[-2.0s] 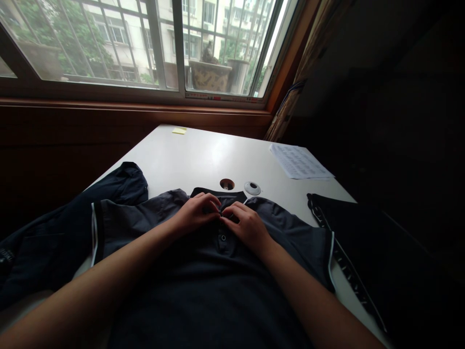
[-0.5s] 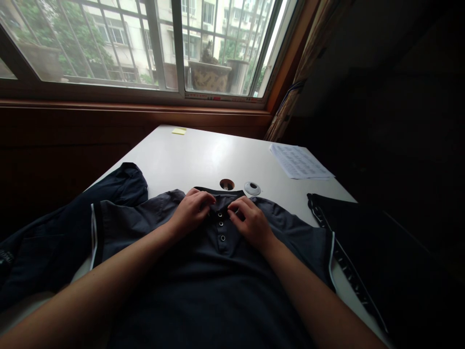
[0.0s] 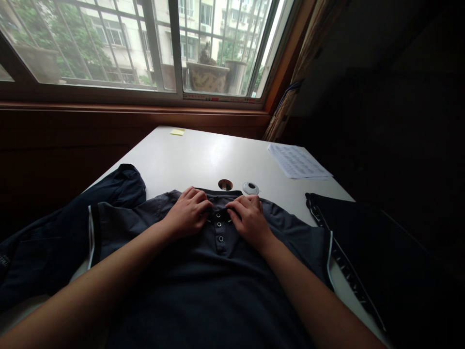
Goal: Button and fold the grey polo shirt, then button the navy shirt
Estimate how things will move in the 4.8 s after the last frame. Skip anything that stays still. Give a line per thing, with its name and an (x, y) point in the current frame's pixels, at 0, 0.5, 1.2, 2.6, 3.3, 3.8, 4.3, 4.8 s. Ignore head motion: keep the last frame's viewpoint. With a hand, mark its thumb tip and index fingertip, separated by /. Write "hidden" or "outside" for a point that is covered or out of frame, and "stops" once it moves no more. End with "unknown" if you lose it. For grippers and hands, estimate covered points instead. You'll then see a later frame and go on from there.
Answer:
grey polo shirt: (216, 282) (216, 281) (216, 279) (217, 279) (216, 285) (222, 282) (228, 277) (229, 280)
left hand: (209, 212)/(213, 209) (206, 202)/(206, 201) (212, 212)/(213, 211) (206, 205)/(204, 188) (215, 204)/(219, 198) (257, 187)/(242, 176) (246, 183)/(239, 171) (244, 189)/(245, 179)
right hand: (230, 211)/(226, 207) (233, 211)/(227, 208) (232, 209)/(230, 207) (260, 198)/(260, 197) (266, 195)/(266, 197) (268, 195)/(265, 193) (268, 191)/(266, 191) (270, 198)/(274, 200)

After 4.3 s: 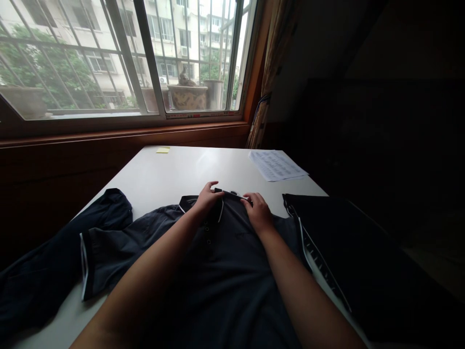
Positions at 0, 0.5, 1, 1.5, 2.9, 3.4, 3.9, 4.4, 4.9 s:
left hand: (225, 193)/(219, 182) (224, 199)/(225, 189) (228, 209)/(234, 207) (230, 209)/(235, 202) (222, 207)/(226, 194) (228, 200)/(220, 184) unknown
right hand: (244, 198)/(244, 198) (248, 204)/(252, 205) (266, 213)/(272, 211) (282, 211)/(287, 214) (268, 240)/(276, 224) (237, 210)/(236, 199) stops

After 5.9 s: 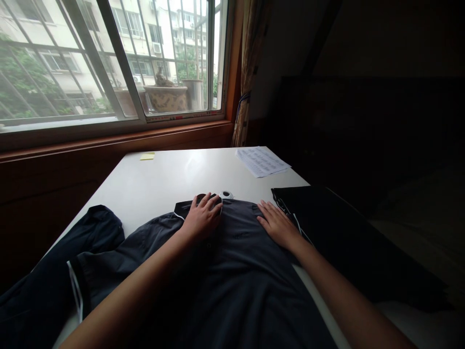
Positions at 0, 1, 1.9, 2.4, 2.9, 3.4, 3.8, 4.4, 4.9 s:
grey polo shirt: (215, 293) (207, 291) (205, 289) (199, 290) (202, 287) (207, 285) stops
left hand: (220, 216)/(224, 206) (176, 240)/(181, 224) (134, 235)/(139, 231) (113, 222)/(113, 226) (144, 222)/(147, 225) (169, 229)/(171, 212) (174, 223)/(173, 213) (177, 225)/(174, 210) (178, 226)/(175, 211)
right hand: (261, 217)/(260, 204) (173, 214)/(173, 204) (186, 199)/(187, 197) (178, 200)/(177, 197) (221, 202)/(216, 200) (249, 211)/(242, 203) (238, 207)/(232, 205) (221, 217)/(216, 206) (222, 220)/(217, 205)

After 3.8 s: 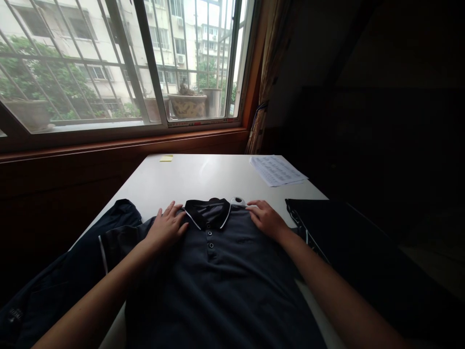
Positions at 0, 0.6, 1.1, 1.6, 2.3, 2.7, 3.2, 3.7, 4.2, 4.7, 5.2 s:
grey polo shirt: (216, 288) (215, 285) (215, 286) (215, 286) (215, 286) (217, 283) (217, 277) (217, 276) (216, 278) (216, 275) (215, 266)
right hand: (251, 214)/(244, 211) (233, 222)/(228, 211) (234, 225)/(230, 210) (256, 215)/(251, 205) (264, 213)/(269, 214) (263, 208)/(269, 211) (261, 203)/(266, 207) (261, 200)/(265, 203) (231, 198)/(233, 196) (232, 194)/(234, 195) (234, 192)/(240, 193)

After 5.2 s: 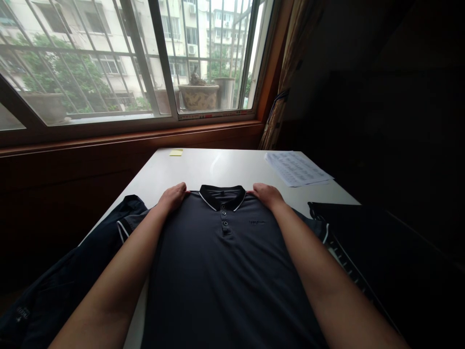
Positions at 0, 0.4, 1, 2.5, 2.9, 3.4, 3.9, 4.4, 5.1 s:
grey polo shirt: (227, 271) (228, 264) (229, 260) (229, 260) (227, 263) (229, 271) (230, 273) (230, 271) (230, 268)
left hand: (189, 191)/(186, 193) (191, 188)/(187, 190) (192, 186)/(188, 188) (192, 186)/(188, 188) (195, 188)/(195, 188) (203, 204)/(198, 194) (201, 201)/(199, 192) (202, 196)/(203, 188) (202, 195)/(201, 189)
right hand: (248, 191)/(255, 193) (249, 187)/(257, 189) (248, 185)/(256, 187) (259, 185)/(263, 186) (246, 194)/(243, 190) (244, 201)/(246, 191) (247, 197)/(249, 189) stops

